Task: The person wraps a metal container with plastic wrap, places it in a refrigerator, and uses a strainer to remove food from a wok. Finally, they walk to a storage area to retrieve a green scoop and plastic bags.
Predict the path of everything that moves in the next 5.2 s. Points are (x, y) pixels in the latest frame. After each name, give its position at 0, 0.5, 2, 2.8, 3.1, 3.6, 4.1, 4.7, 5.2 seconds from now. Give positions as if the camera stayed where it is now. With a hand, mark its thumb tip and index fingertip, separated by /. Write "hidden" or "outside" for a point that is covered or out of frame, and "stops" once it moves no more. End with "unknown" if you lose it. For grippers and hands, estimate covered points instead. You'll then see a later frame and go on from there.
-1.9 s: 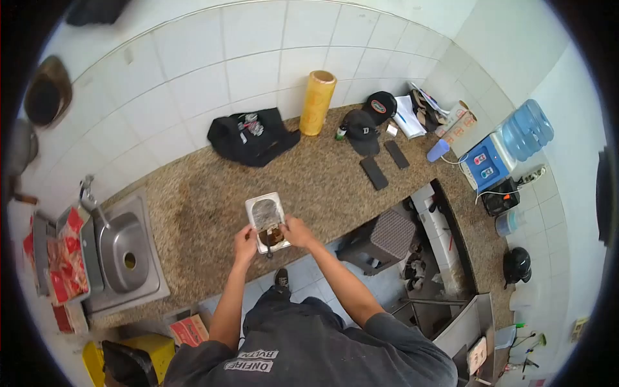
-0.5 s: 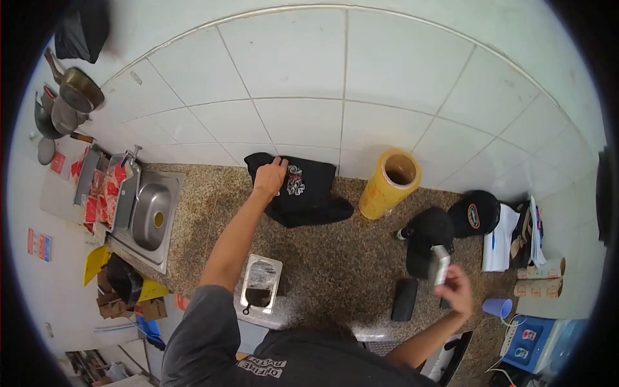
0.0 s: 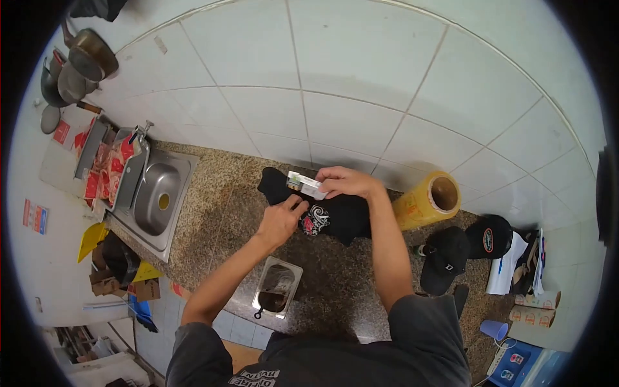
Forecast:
yellow plastic wrap roll: (424, 201) (424, 201) (424, 201) (401, 276) (352, 314) (337, 319) (336, 327) (334, 334) (333, 341)
black printed tote bag: (319, 212) (320, 223) (345, 198) (342, 192) stops
small white box: (306, 185) (307, 211) hidden hidden hidden hidden hidden hidden hidden
left hand: (300, 210)/(305, 202) (304, 226)/(313, 217) (353, 172)/(355, 159) (345, 348)/(331, 317) (323, 360)/(303, 327) (324, 342)/(324, 340) (326, 364)/(324, 365) (332, 373)/(327, 364) (350, 374)/(348, 370)
right hand: (321, 184)/(316, 183) (326, 218)/(334, 211) (383, 277)/(391, 272) (449, 294)/(452, 300) (397, 306)/(392, 311) (387, 321)/(394, 313) (355, 344)/(355, 339) (359, 361)/(358, 356) (371, 372)/(367, 367)

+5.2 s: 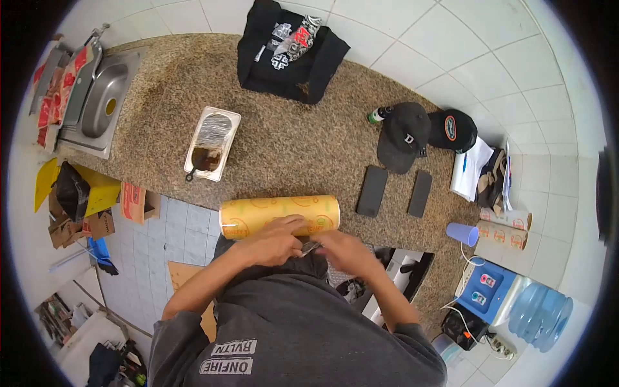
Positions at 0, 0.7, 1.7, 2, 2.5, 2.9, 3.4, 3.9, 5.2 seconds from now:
small rectangular metal container: (213, 143) (213, 143) (213, 143) (213, 143) (213, 143) (213, 143) (213, 143) (213, 143) (207, 129)
yellow plastic wrap roll: (280, 217) (279, 205) (199, 202) (178, 203) (186, 218) hidden (120, 183) (87, 130) (87, 130)
left hand: (301, 247)/(298, 244) (288, 226)/(276, 230) (215, 212)/(219, 229) (207, 204)/(210, 207) (193, 204)/(202, 214) (92, 156)/(107, 168) (149, 103)/(143, 93) (158, 131)/(162, 134) (170, 136)/(182, 125)
right hand: (328, 250)/(322, 242) (331, 226)/(327, 220) (282, 173)/(283, 180) (272, 178)/(276, 186) (238, 171)/(240, 173) (165, 111)/(170, 115) (178, 61)/(179, 60) (190, 81)/(200, 85) (223, 100)/(220, 104)

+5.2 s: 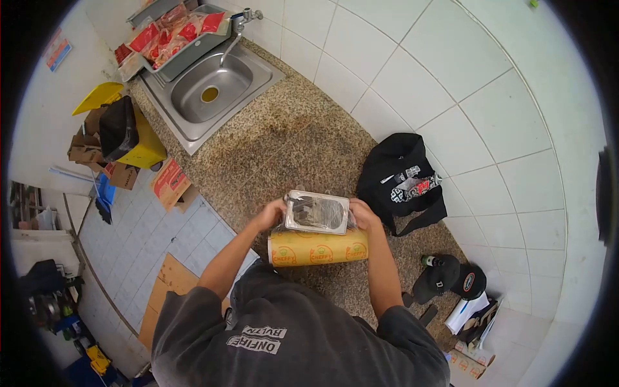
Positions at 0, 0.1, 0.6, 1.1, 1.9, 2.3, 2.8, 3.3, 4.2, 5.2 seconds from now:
small rectangular metal container: (316, 213) (317, 215) (326, 210) (322, 252) (316, 266) (316, 266) (316, 266) (328, 186) (310, 168) (328, 195)
yellow plastic wrap roll: (318, 248) (318, 248) (318, 248) (318, 248) (324, 245) (325, 234) (350, 177) (348, 160) (334, 212) (318, 233)
left hand: (287, 203)/(298, 196) (296, 215)/(300, 213) (311, 229)/(317, 190) (312, 275)/(312, 240) (287, 202)/(271, 196) (285, 199)/(277, 203) (301, 141)/(292, 136) (336, 216)/(334, 192) (301, 185)/(308, 169) (324, 164)/(332, 172)
right hand: (343, 200)/(337, 199) (346, 206)/(339, 204) (340, 240)/(339, 198) (338, 274)/(341, 237) (361, 248)/(367, 237) (357, 210)/(366, 212) (390, 155)/(385, 158) (391, 151)/(387, 157) (390, 187)/(386, 189) (366, 217)/(366, 218)

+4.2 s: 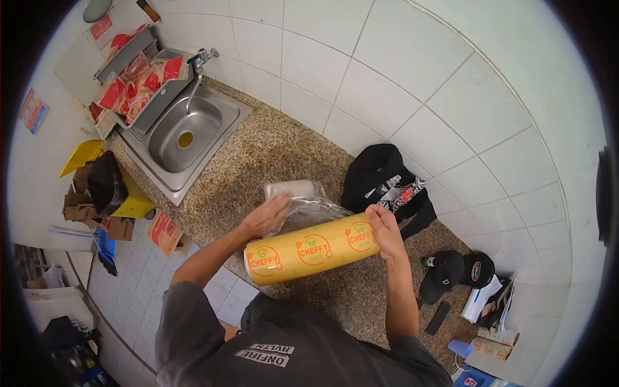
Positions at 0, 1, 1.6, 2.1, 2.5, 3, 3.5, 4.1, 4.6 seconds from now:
small rectangular metal container: (292, 198) (313, 223) (318, 234) (299, 243) (275, 239) (268, 246) (257, 234) (246, 235) (224, 239)
yellow plastic wrap roll: (312, 249) (310, 262) (302, 270) (302, 270) (294, 269) (305, 259) (307, 250) (285, 249) (274, 245)
left hand: (284, 219)/(288, 202) (300, 197)/(310, 202) (279, 211)/(294, 218) (313, 231)/(318, 230) (284, 223)/(297, 229) (279, 235)/(288, 239) (260, 215)/(280, 213) (239, 211)/(263, 207) (205, 229)/(228, 216)
right hand: (369, 208)/(365, 211) (354, 237)/(354, 238) (339, 230)/(341, 222) (331, 242)/(335, 229) (327, 245)/(328, 244) (326, 216)/(325, 223) (359, 215)/(348, 209) (288, 219)/(287, 230) (257, 211)/(267, 218)

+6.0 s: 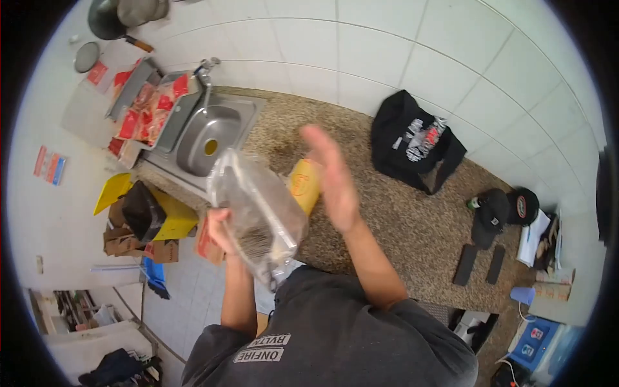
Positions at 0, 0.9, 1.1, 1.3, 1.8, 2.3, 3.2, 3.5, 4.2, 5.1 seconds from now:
small rectangular metal container: (257, 215) (368, 203) (360, 228) (349, 225) (348, 235) (329, 279) (203, 349) (170, 348) (119, 352) (89, 323)
left hand: (217, 209)/(226, 188) (352, 208)/(339, 190) (335, 205)/(335, 192) (312, 204)/(334, 213) (313, 233)/(325, 225) (304, 280)/(311, 271) (192, 360)/(189, 347) (164, 363)/(162, 354) (123, 362)/(122, 353) (87, 326)/(89, 324)
right hand: (325, 162)/(309, 136) (386, 206)/(372, 198) (384, 213)/(372, 209) (375, 213)/(365, 210) (369, 222)/(348, 215) (333, 246)/(320, 251) (195, 341)/(201, 343) (161, 341)/(169, 344) (113, 348)/(117, 348) (84, 317)/(89, 318)

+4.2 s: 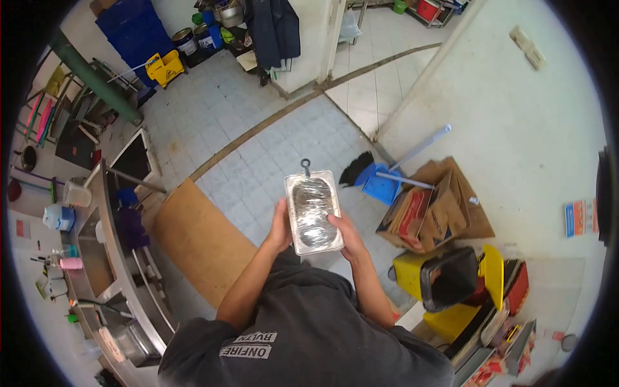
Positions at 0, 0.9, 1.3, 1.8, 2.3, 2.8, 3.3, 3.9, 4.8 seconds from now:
small rectangular metal container: (313, 212) (369, 34) (387, 13) (423, 8) (442, 9) (478, 33) (516, 55) hidden hidden
glass refrigerator door: hidden hidden (490, 29) (490, 29) (490, 29) (490, 29) (490, 29) (490, 29) (508, 51)
left hand: (283, 196)/(305, 195) (364, 25)/(365, 29) (378, 8)/(379, 14) (418, 5)/(419, 8) (439, 5)/(439, 7) (458, 15)/(456, 19) (474, 31)/(470, 33) (463, 41)/(462, 42) (458, 38)/(456, 38)
right hand: (330, 213)/(322, 202) (385, 35)/(376, 40) (398, 11)/(394, 14) (433, 11)/(427, 10) (449, 13)/(444, 13) (478, 33)/(477, 35) (513, 51)/(514, 55) (507, 70)/(506, 70) (486, 55)/(486, 60)

